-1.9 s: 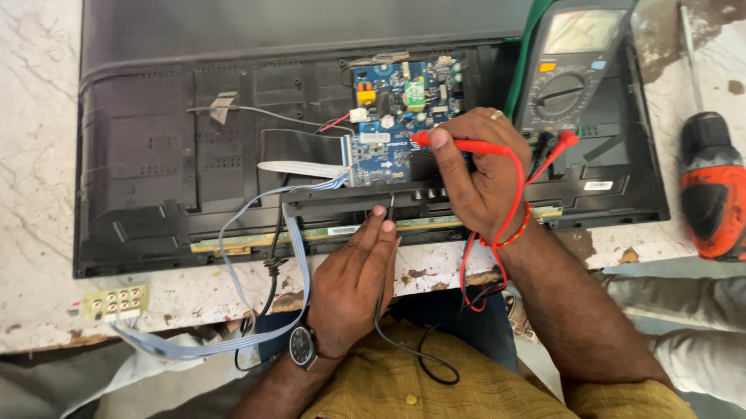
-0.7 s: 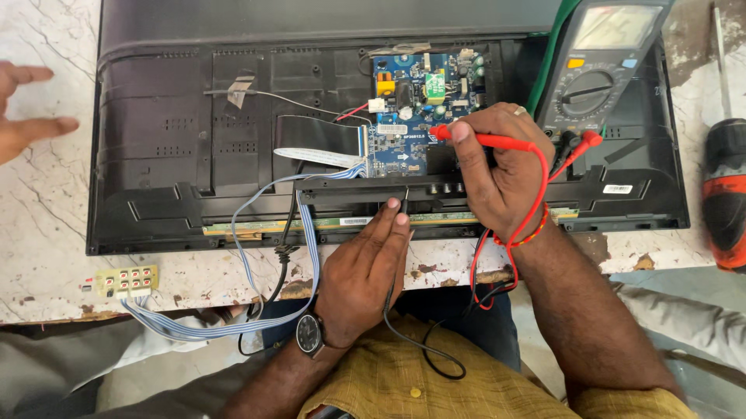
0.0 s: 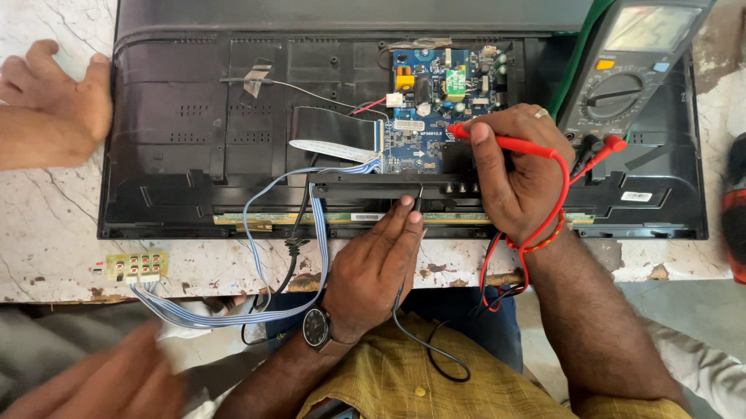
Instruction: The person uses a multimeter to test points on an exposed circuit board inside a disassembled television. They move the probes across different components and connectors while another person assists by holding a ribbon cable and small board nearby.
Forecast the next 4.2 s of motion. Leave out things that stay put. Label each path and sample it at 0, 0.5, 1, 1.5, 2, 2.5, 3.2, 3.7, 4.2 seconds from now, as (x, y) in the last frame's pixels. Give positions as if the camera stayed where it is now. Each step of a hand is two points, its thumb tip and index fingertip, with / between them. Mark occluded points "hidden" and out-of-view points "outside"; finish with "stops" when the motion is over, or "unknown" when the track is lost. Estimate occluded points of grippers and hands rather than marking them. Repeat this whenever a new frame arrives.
red multimeter probe: (501, 141) (516, 149) (502, 156) (495, 158) (490, 157) stops
left hand: (413, 239)/(411, 215) (395, 240)/(391, 221) (412, 224)/(402, 216) (409, 242)/(411, 219) (414, 239)/(412, 219) (414, 236)/(412, 217) (416, 237)/(413, 216) (411, 239)/(410, 216) (379, 164)/(433, 182)
right hand: (479, 123)/(470, 132) (498, 131)/(485, 146) (480, 140)/(476, 149) (474, 141)/(472, 149) (466, 142)/(466, 153) stops

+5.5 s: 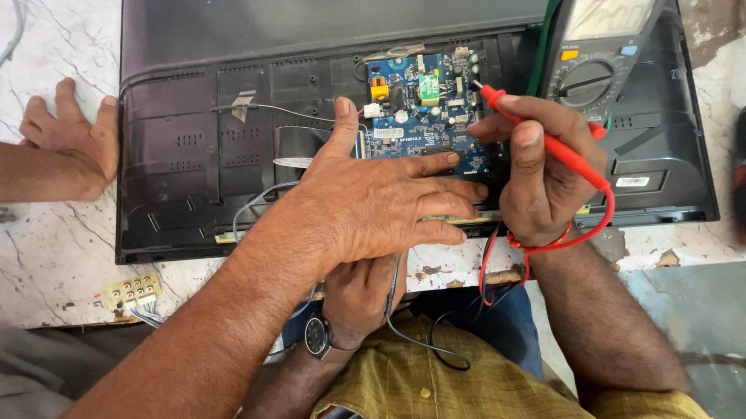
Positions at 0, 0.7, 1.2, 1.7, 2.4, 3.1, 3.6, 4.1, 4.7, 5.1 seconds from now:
red multimeter probe: (541, 136) (539, 128) (473, 173) (461, 185) (466, 187) (480, 154) (465, 163) (461, 164) (448, 166) (454, 159)
left hand: (454, 262)/(451, 185) (385, 173)/(459, 162) (404, 243)/(396, 219) (408, 238)/(400, 214) (402, 239)/(402, 213) (404, 241)/(404, 212) (403, 237)/(403, 212) (402, 238)/(402, 212) (407, 239)/(401, 216) (408, 240)/(400, 214)
right hand: (531, 130)/(512, 103) (519, 123)/(512, 91) (442, 161)/(440, 140) (424, 180)/(429, 158) (428, 178)/(434, 158) (462, 152)/(455, 136) (442, 151)/(441, 157) (436, 152)/(434, 155) (425, 157)/(422, 159) (427, 152)/(425, 157)

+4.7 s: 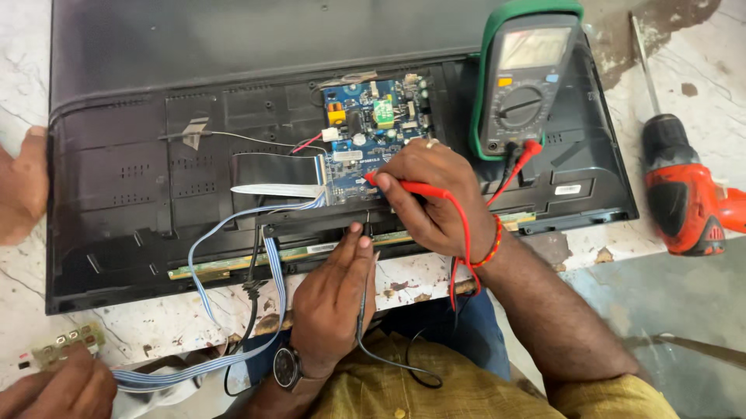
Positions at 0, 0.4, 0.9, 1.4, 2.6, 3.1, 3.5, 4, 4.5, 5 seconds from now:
red multimeter probe: (406, 185) (411, 178) (415, 169) (410, 172) (410, 174) (410, 176) (422, 171) (439, 170) (447, 173) (441, 175)
right hand: (384, 178)/(381, 180) (386, 173)/(383, 177) (388, 160)/(388, 164) (385, 165)/(384, 169) (385, 166)/(383, 169) (386, 168)/(383, 170) (400, 160)/(393, 165) (417, 156)/(408, 169) (426, 155)/(422, 175) (421, 155)/(418, 177)

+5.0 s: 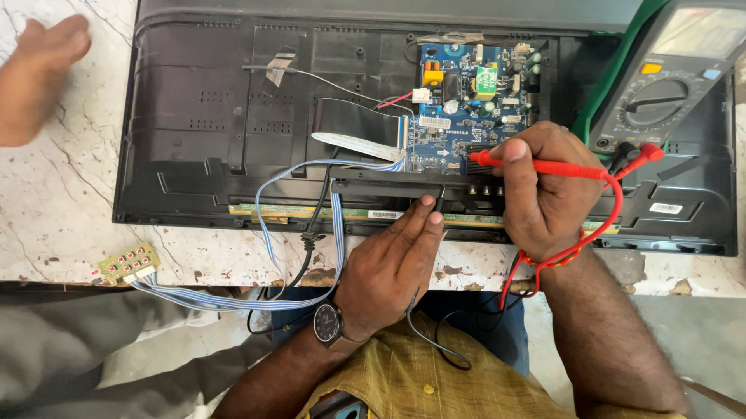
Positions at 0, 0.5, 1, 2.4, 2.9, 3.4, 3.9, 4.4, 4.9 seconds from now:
red multimeter probe: (535, 165) (530, 168) (524, 161) (527, 153) (590, 204) (586, 314) (564, 345) (559, 355) (563, 358)
right hand: (519, 139)/(505, 162) (506, 144)/(498, 162) (501, 140)/(494, 160) (505, 131)/(496, 152) (577, 179)/(554, 182) (577, 290)/(563, 278) (557, 324)/(543, 314) (555, 336)/(541, 324) (554, 337)/(542, 324)

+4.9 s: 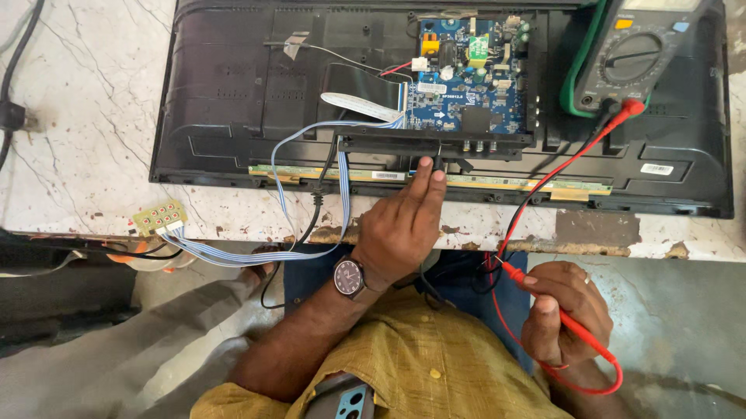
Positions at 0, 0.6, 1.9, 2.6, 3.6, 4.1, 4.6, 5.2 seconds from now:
red multimeter probe: (555, 310) (552, 313) (543, 318) (539, 318) (536, 315) (535, 317) (531, 319) (540, 313)
black multimeter probe: (437, 182) (433, 183) (435, 185) (447, 183) (445, 182) (446, 185) (447, 186) (466, 233)
left hand: (429, 193)/(436, 170) (434, 196)/(434, 173) (438, 191)/(436, 175) (443, 194)/(449, 169) (446, 196)/(446, 176) (450, 196)/(446, 177) (452, 204)/(449, 179) (463, 244)/(467, 230)
right hand: (545, 290)/(535, 281) (540, 291)/(532, 285) (529, 294)/(519, 289) (524, 292)/(515, 289) (515, 293)/(511, 288) (517, 295)/(511, 289) (512, 298)/(507, 292) (526, 298)/(523, 284)

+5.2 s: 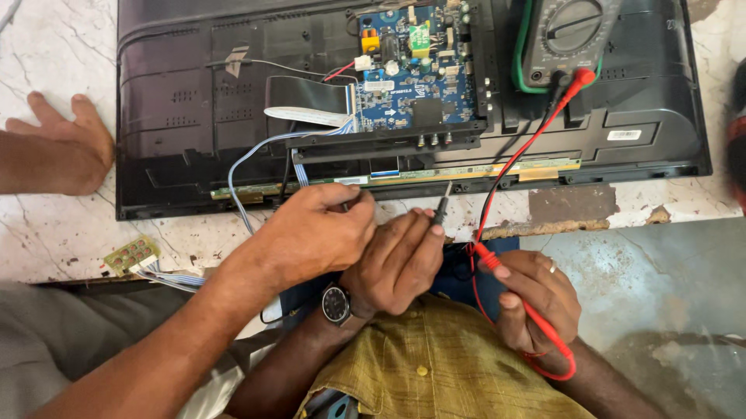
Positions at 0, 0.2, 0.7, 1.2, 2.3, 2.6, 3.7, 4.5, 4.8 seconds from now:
red multimeter probe: (520, 297) (516, 286) (499, 290) (514, 288) (500, 296) (502, 302) (495, 300) (493, 293) (491, 294)
black multimeter probe: (435, 226) (455, 244) (475, 264) (496, 269) (487, 283) (486, 285) (472, 290) (460, 282) (458, 282)
left hand: (434, 237)/(434, 223) (451, 263)/(449, 250) (422, 211)/(414, 211) (376, 194)/(371, 199) (357, 172)/(391, 170) (358, 177)/(384, 182) (373, 148)/(367, 168) (360, 144)/(376, 142) (366, 148)/(380, 145)
right hand: (505, 284)/(501, 270) (497, 269)/(498, 264) (476, 273)/(479, 275) (488, 273)/(492, 269) (475, 278)/(482, 275) (473, 286)/(488, 283) (463, 306)/(475, 288) (447, 305)/(475, 278) (444, 306)/(472, 278)

